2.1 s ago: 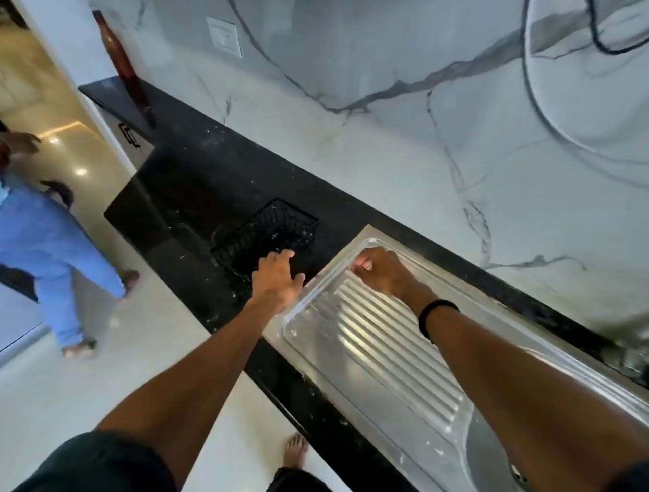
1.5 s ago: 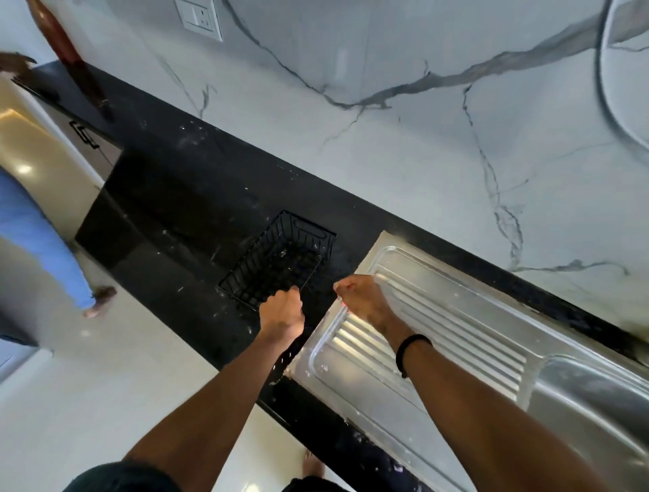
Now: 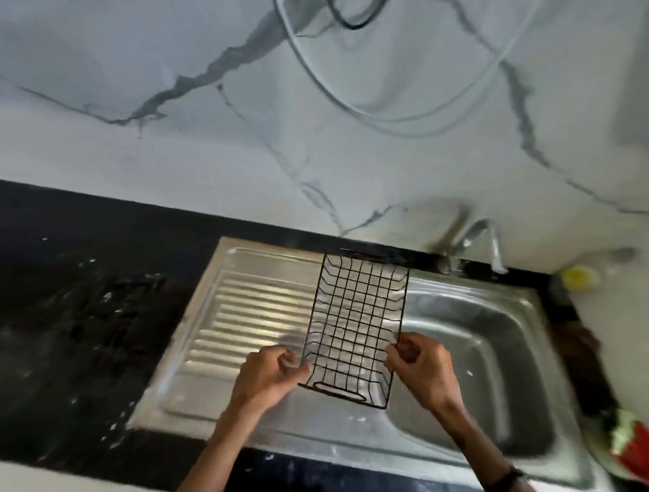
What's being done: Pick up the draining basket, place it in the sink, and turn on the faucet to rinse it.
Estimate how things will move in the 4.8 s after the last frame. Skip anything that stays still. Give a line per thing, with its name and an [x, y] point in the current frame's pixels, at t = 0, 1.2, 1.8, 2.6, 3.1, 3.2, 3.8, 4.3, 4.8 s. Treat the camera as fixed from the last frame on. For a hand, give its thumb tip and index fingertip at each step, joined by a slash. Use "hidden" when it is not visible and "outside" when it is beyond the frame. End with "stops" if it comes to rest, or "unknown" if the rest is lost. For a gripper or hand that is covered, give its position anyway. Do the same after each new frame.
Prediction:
black wire draining basket: [356, 327] [493, 349] [480, 349] [482, 334] [505, 328] [505, 323] [500, 322] [499, 317] [525, 317]
chrome faucet handle: [446, 265] [446, 265] [454, 262] [463, 267] stops
left hand: [314, 369]/[296, 374] [443, 356]/[452, 356] [432, 356]/[439, 357] [438, 335]/[439, 336] [464, 310]/[466, 309] [467, 306]/[469, 304] [462, 299]/[463, 297] [469, 281]/[471, 294] [526, 272]/[513, 284]
right hand: [388, 350]/[395, 358] [521, 331]/[519, 323] [473, 262]/[460, 263] [462, 281]/[448, 291] [499, 279]/[484, 282] [501, 291]/[496, 284] [483, 317]/[481, 276] [489, 312]/[479, 278] [530, 314]/[523, 273]

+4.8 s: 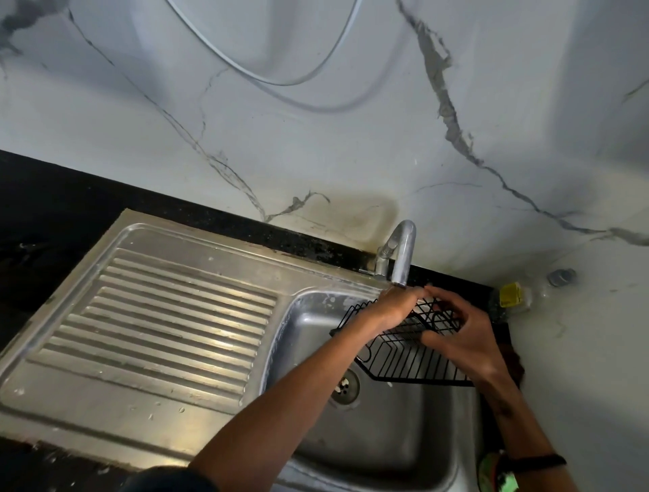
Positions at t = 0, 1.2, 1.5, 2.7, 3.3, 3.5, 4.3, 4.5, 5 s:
black wire draining basket: [408, 343] [353, 343] [351, 354] [367, 357] [383, 350] [388, 352] [395, 360] [411, 360] [400, 356]
left hand: [431, 287]/[424, 297] [307, 340]/[312, 347] [323, 322]/[325, 344] [373, 343]/[349, 323] [382, 297]/[378, 295] [394, 306]/[389, 305] [390, 297]/[367, 294] [401, 282]/[371, 282] [369, 264]/[366, 285]
right hand: [425, 337]/[425, 288] [395, 322]/[382, 295] [370, 322]/[356, 320] [386, 310]/[381, 306] [404, 307]/[392, 305] [413, 301]/[396, 319] [408, 320]/[397, 333] [430, 329]/[416, 336] [451, 335]/[429, 339]

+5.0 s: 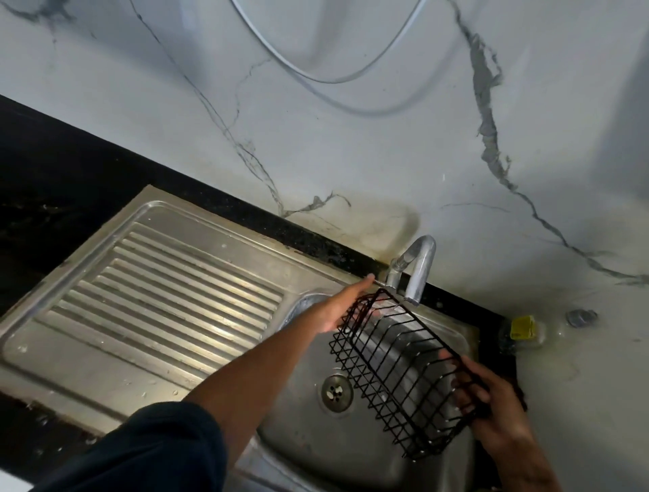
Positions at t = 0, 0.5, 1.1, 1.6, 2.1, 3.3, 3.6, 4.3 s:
black wire draining basket: [402, 373] [362, 355] [358, 367] [345, 352] [345, 346] [349, 339] [361, 341] [402, 352]
left hand: [383, 274]/[375, 295] [318, 305]/[317, 319] [305, 330]/[310, 364] [301, 327]/[303, 359] [298, 320]/[304, 351] [284, 325]/[289, 358] [307, 298]/[316, 320] [392, 296]/[379, 305]
right hand: [458, 359]/[434, 361] [426, 308]/[406, 322] [361, 289]/[388, 291] [406, 310]/[399, 304] [407, 291]/[386, 287] [402, 255]/[394, 267] [417, 278]/[413, 305] [442, 298]/[448, 344]

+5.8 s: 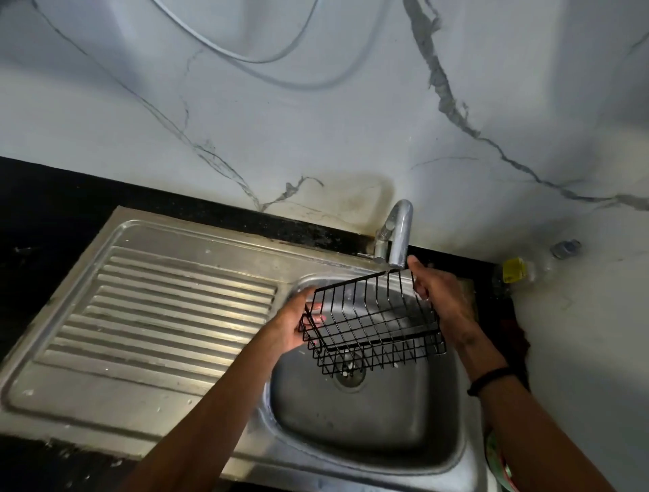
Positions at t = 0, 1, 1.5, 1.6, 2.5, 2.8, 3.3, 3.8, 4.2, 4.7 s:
black wire draining basket: [372, 323] [354, 327] [352, 315] [349, 314] [382, 340] [398, 353] [396, 360] [384, 355] [388, 343] [351, 324]
left hand: [319, 284]/[320, 300] [307, 319]/[312, 336] [306, 323]/[314, 348] [305, 329]/[311, 352] [386, 272]/[366, 241] [442, 278]/[418, 267] [387, 263]/[375, 274] [375, 257]/[355, 280] [344, 307]/[333, 313] [309, 323]/[304, 300]
right hand: [411, 255]/[420, 286] [328, 282]/[367, 255] [367, 319]/[400, 296] [369, 308]/[396, 283] [387, 270]/[379, 288] [424, 290]/[413, 298] [410, 303]/[393, 326] [376, 321]/[384, 343] [350, 342]/[375, 352] [389, 263]/[374, 263]

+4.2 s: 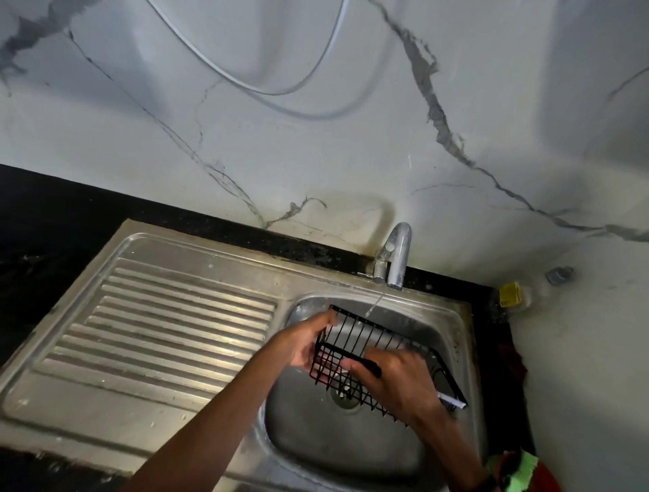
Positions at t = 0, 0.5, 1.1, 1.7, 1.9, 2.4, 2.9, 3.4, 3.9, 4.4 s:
black wire draining basket: [385, 363] [350, 343] [363, 334] [361, 328] [381, 332] [362, 330] [330, 332] [342, 350] [345, 355] [387, 349]
left hand: [343, 325]/[332, 331] [307, 340]/[304, 318] [315, 317]/[317, 305] [312, 299]/[312, 295] [325, 297]/[328, 292] [322, 300]/[319, 292] [289, 303]/[279, 311] [319, 328]/[294, 330] [331, 335]/[304, 335] [352, 281]/[343, 285]
right hand: [348, 361]/[372, 372] [387, 283]/[373, 283] [401, 297]/[386, 299] [386, 290]/[374, 289] [353, 299]/[334, 301] [317, 399]/[314, 369] [350, 368]/[348, 363] [373, 303]/[361, 310] [373, 308]/[367, 315] [393, 310]/[381, 314]

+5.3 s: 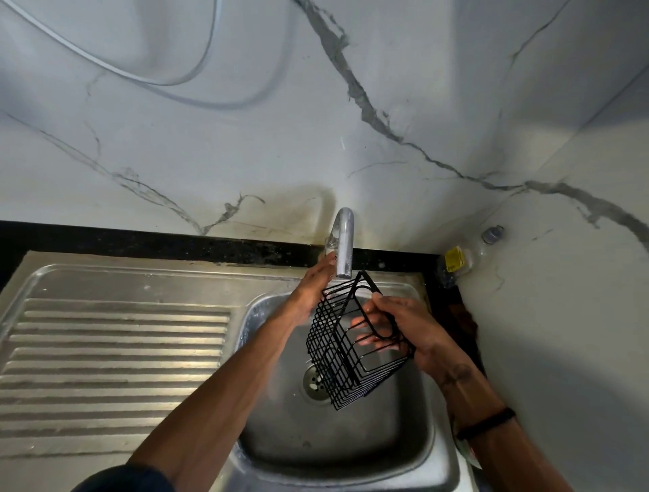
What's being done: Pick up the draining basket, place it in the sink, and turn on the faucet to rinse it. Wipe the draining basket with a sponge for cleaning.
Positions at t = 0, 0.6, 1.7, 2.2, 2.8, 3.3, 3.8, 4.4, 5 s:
black wire draining basket: [357, 341] [366, 393] [347, 383] [347, 393] [339, 370] [336, 365] [321, 366] [318, 367] [326, 378]
green sponge: hidden hidden [504, 448] [448, 392] [392, 369] [324, 372] [378, 371] [385, 363] [352, 357]
left hand: [340, 263]/[334, 258] [370, 344]/[349, 357] [305, 365]/[310, 377] [289, 383]/[294, 412] [285, 360]/[289, 393] [279, 353]/[283, 386] [264, 363]/[277, 391] [270, 359]/[278, 388] [288, 361]/[291, 391]
right hand: [372, 293]/[364, 310] [366, 305]/[374, 346] [481, 419]/[498, 414] [430, 382]/[419, 366] [389, 373]/[375, 358] [325, 393]/[312, 368] [380, 383]/[374, 368] [378, 368]/[370, 350] [338, 360]/[336, 338]

